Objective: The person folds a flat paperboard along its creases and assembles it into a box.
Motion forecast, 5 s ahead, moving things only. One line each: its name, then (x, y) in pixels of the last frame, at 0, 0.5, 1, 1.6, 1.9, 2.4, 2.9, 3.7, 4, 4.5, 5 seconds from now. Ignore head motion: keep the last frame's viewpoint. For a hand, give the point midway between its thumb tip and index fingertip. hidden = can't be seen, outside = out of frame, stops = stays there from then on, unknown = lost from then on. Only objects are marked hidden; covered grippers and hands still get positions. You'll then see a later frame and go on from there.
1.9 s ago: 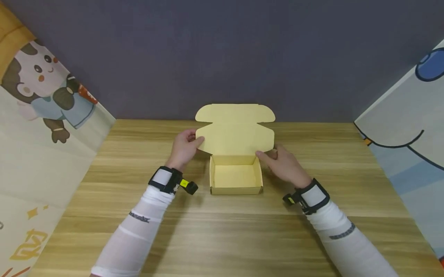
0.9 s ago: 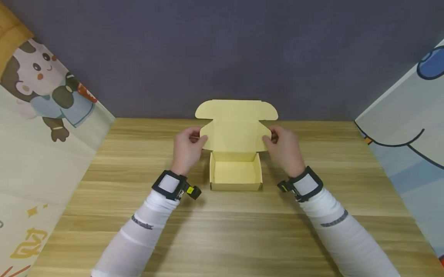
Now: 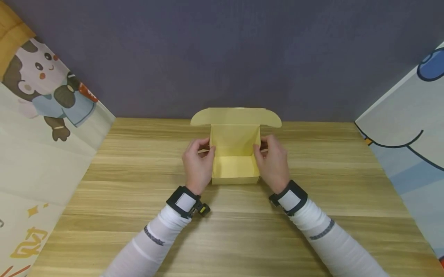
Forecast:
yellow cardboard box: (235, 151) (236, 152) (235, 157) (236, 161) (236, 161) (236, 161) (235, 161) (234, 165) (234, 166) (235, 166) (235, 157)
left hand: (213, 144) (216, 149) (206, 153) (195, 137) (208, 138) (213, 150) (213, 154) (214, 161) (214, 162) (214, 162) (212, 155)
right hand: (260, 143) (258, 148) (267, 153) (276, 143) (272, 141) (264, 152) (262, 155) (258, 162) (257, 162) (260, 163) (265, 154)

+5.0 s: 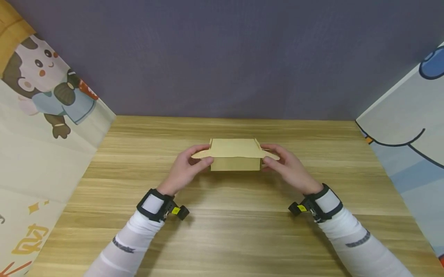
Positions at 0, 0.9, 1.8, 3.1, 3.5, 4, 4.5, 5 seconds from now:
left hand: (212, 153) (205, 147) (202, 146) (206, 144) stops
right hand: (265, 152) (264, 149) (266, 139) (262, 144) (262, 144) (261, 134) stops

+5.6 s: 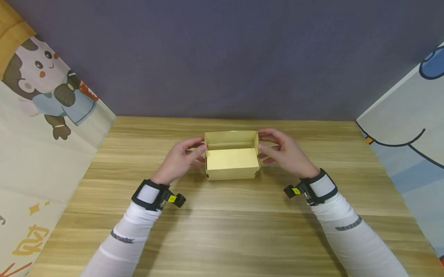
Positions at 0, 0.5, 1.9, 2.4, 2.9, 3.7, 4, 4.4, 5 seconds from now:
left hand: (207, 143) (207, 144) (209, 152) (211, 155) (211, 157) (209, 150) (209, 156) stops
right hand: (260, 140) (260, 142) (259, 148) (256, 155) (257, 152) (259, 151) (259, 156) stops

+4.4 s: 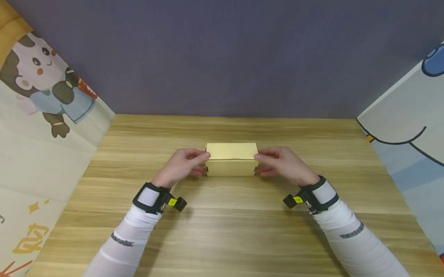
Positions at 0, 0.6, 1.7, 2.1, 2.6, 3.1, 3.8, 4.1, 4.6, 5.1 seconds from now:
yellow cardboard box: (232, 159) (232, 159) (234, 152) (236, 148) (235, 152) (235, 157) (234, 161) stops
left hand: (210, 156) (210, 156) (211, 150) (211, 146) (213, 152) (213, 160) (213, 160) (211, 154) (214, 156) (214, 155)
right hand: (259, 156) (258, 157) (261, 152) (263, 146) (261, 152) (261, 160) (258, 158) stops

